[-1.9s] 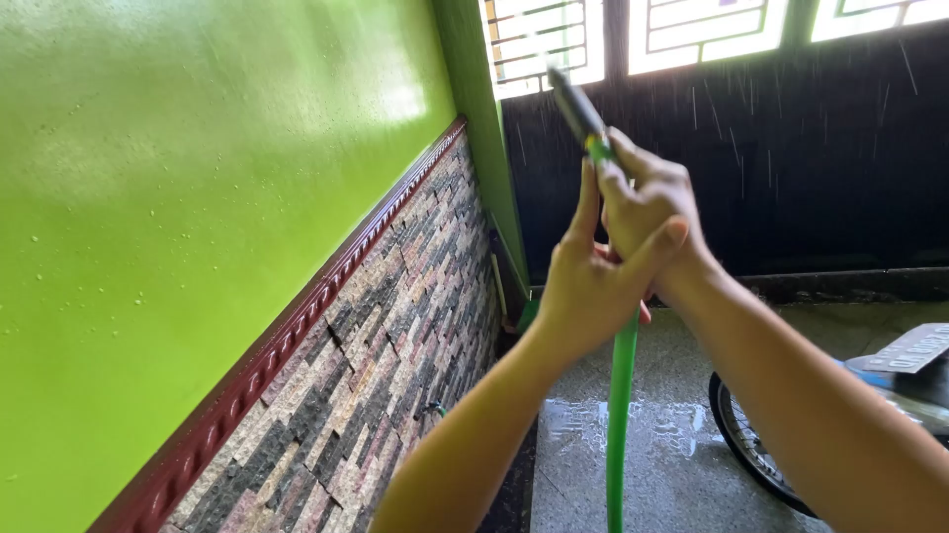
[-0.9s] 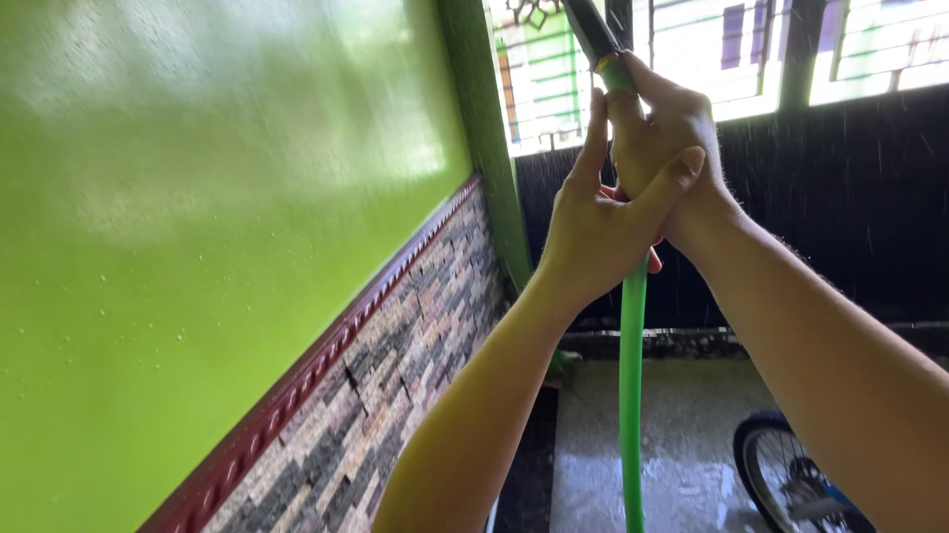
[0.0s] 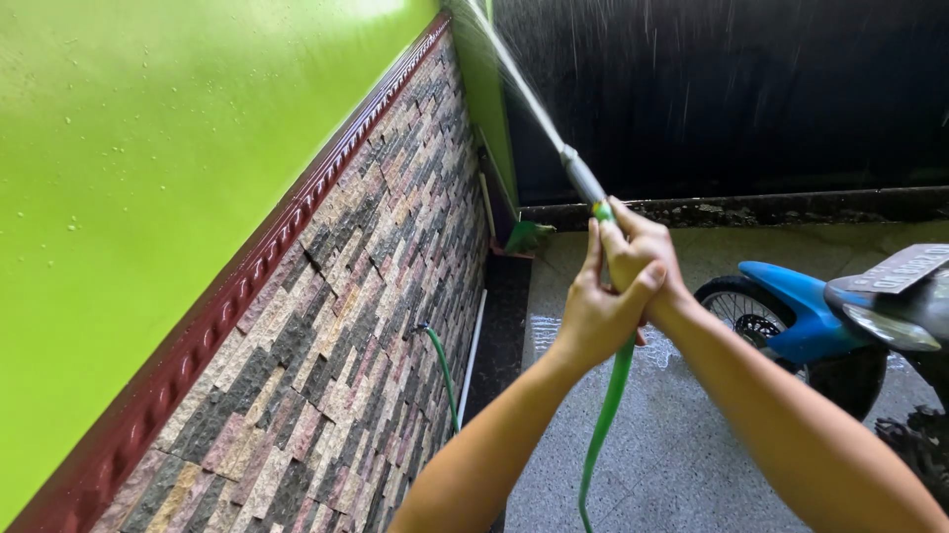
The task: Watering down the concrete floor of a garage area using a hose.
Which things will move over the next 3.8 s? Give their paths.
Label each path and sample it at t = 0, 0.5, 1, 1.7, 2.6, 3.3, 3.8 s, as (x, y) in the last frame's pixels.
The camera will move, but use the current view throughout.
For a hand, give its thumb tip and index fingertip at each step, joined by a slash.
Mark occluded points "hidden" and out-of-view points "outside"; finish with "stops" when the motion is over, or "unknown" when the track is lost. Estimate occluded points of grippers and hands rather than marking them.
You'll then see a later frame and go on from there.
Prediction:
green garden hose with spray nozzle: (601, 212) (616, 111) (673, 40) (728, 54) (634, 95) outside outside
left hand: (659, 273)/(587, 224) (684, 195)/(599, 121) outside outside outside outside outside
right hand: (607, 225)/(608, 199) (615, 129)/(617, 114) outside outside outside outside outside

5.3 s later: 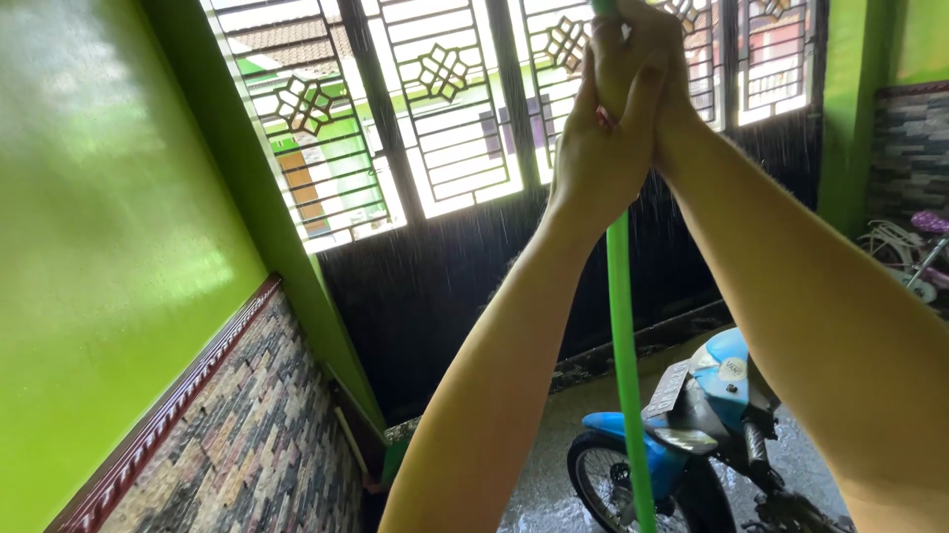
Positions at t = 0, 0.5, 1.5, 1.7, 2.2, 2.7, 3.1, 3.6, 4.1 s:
green garden hose with spray nozzle: (617, 244) outside (602, 89) (529, 107) (363, 257) (416, 443) (387, 484) (394, 482) outside
left hand: (655, 73)/(584, 45) (761, 38)/(680, 15) (655, 159)/(589, 141) (584, 187)/(519, 162) (436, 333)/(366, 290) (461, 498)/(432, 461) outside/(409, 511) outside/(410, 503) outside
right hand: (601, 23)/(591, 13) outside (596, 92)/(589, 83) (526, 121)/(519, 98) (367, 265)/(363, 228) (425, 449)/(422, 421) (400, 505)/(397, 453) (404, 495)/(403, 445) outside

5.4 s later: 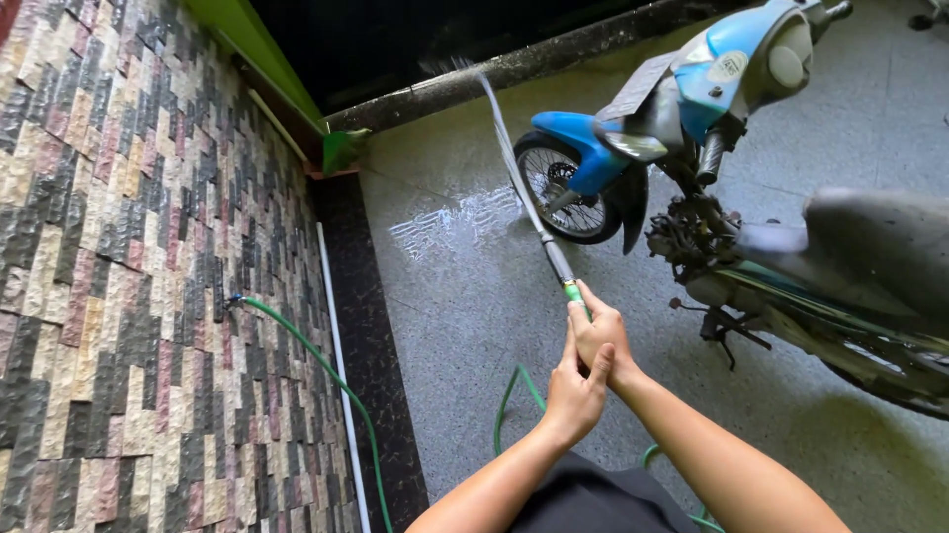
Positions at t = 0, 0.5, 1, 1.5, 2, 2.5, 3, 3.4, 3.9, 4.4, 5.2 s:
green garden hose with spray nozzle: (572, 292) (539, 263) (600, 332) (728, 390) outside outside outside outside outside outside outside
left hand: (613, 347)/(572, 313) (570, 312)/(538, 281) (608, 335)/(596, 320) (745, 406)/(732, 407) outside outside outside outside outside outside outside
right hand: (573, 305)/(577, 280) (538, 278)/(545, 254) (598, 347)/(605, 338) (719, 397)/(721, 398) outside outside outside outside outside outside outside

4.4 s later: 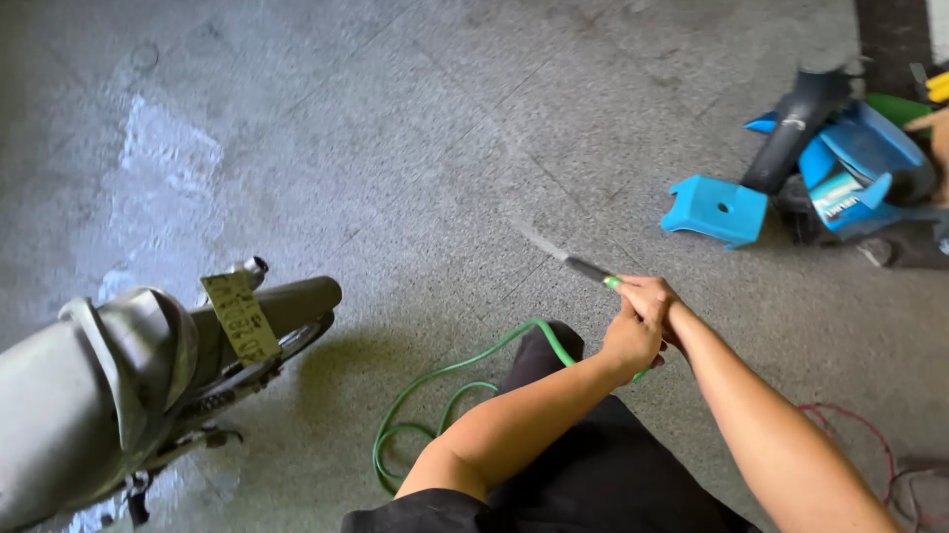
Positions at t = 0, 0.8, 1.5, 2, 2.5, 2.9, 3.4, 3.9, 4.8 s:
green garden hose with spray nozzle: (612, 283) (563, 163) (451, 59) (387, 153) (329, 133) (290, 70) outside (225, 63) outside
left hand: (666, 296)/(646, 298) (608, 159)/(565, 176) (522, 95)/(496, 104) (424, 161)/(422, 180) (450, 124)/(423, 133) (431, 128)/(427, 145) (427, 19)/(440, 36) (373, 83)/(384, 107) outside/(230, 30)
right hand: (616, 287)/(612, 279) (566, 168)/(562, 163) (451, 57)/(450, 69) (393, 154)/(397, 159) (334, 126)/(320, 133) (289, 43)/(281, 59) outside (223, 48)/(210, 60) outside

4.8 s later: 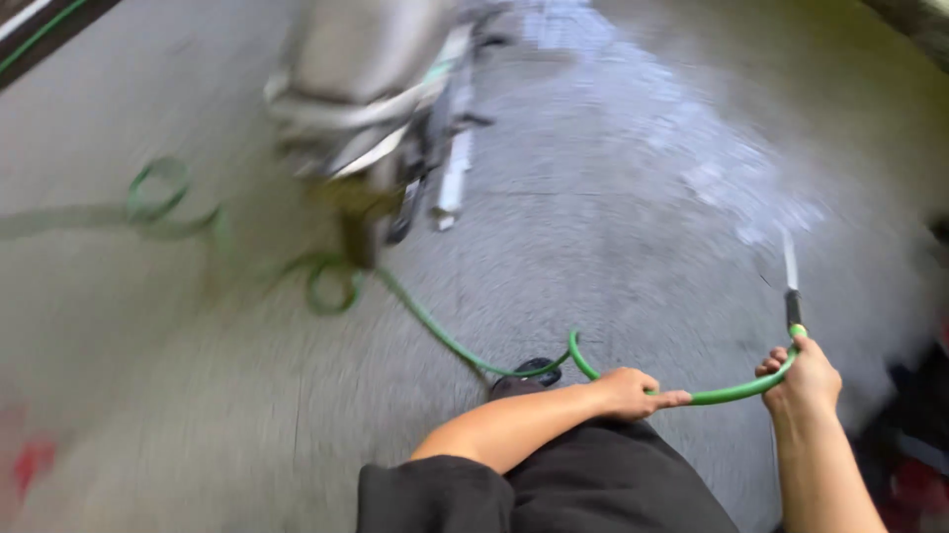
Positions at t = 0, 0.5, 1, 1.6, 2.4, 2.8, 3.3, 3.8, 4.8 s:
green garden hose with spray nozzle: (796, 333) (687, 258) (570, 294) (505, 276) (494, 279) (514, 245) (487, 143) (469, 99) (348, 43)
left hand: (685, 399)/(640, 414) (661, 325)/(648, 301) (404, 351)/(409, 341) (277, 364)/(273, 352) (443, 332)/(460, 296) (512, 251)/(502, 254) (498, 127)/(493, 139) (469, 81)/(467, 101) (346, 28)/(344, 50)
right hand: (798, 334)/(787, 336) (689, 254)/(688, 259) (688, 191)/(686, 192) (537, 228)/(536, 233) (496, 280)/(494, 279) (514, 249)/(512, 246) (495, 149)/(491, 154) (474, 110)/(470, 112) (362, 46)/(364, 52)

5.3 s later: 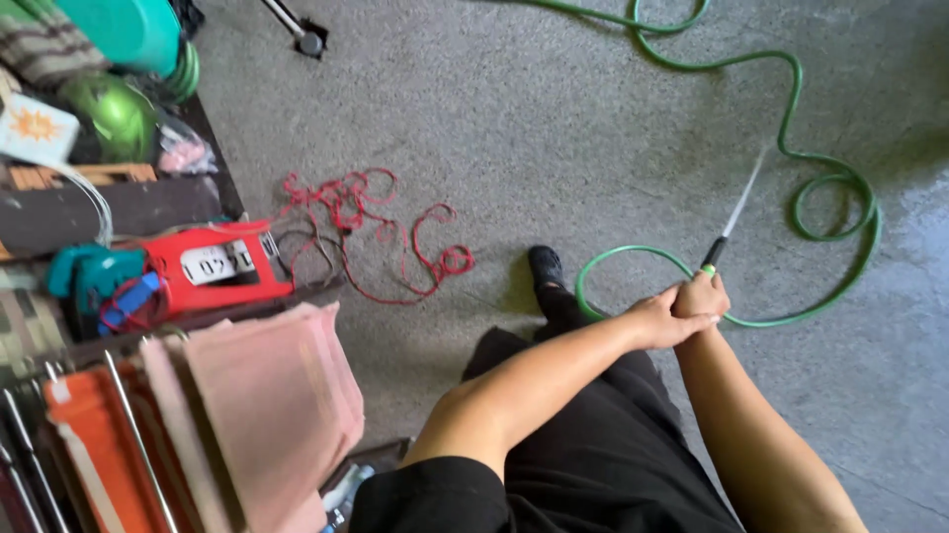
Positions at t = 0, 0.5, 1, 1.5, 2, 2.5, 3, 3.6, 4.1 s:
green garden hose with spray nozzle: (707, 269) (695, 304) (636, 324) (519, 340) (530, 324) (528, 296) (544, 314) (537, 310) (542, 249)
left hand: (717, 322)/(691, 281) (681, 354)/(671, 312) (618, 373)/(614, 329) (542, 390)/(526, 379) (524, 372)/(525, 350) (525, 346)/(499, 322) (528, 357)/(531, 337) (525, 350)/(519, 346) (553, 285)/(526, 291)
right hand: (719, 276)/(711, 273) (693, 304)/(690, 299) (634, 323)/(639, 322) (522, 344)/(532, 335) (532, 327)/(542, 322) (521, 300)/(531, 295) (545, 314)/(551, 313) (536, 317)/(542, 319) (536, 252)/(546, 246)

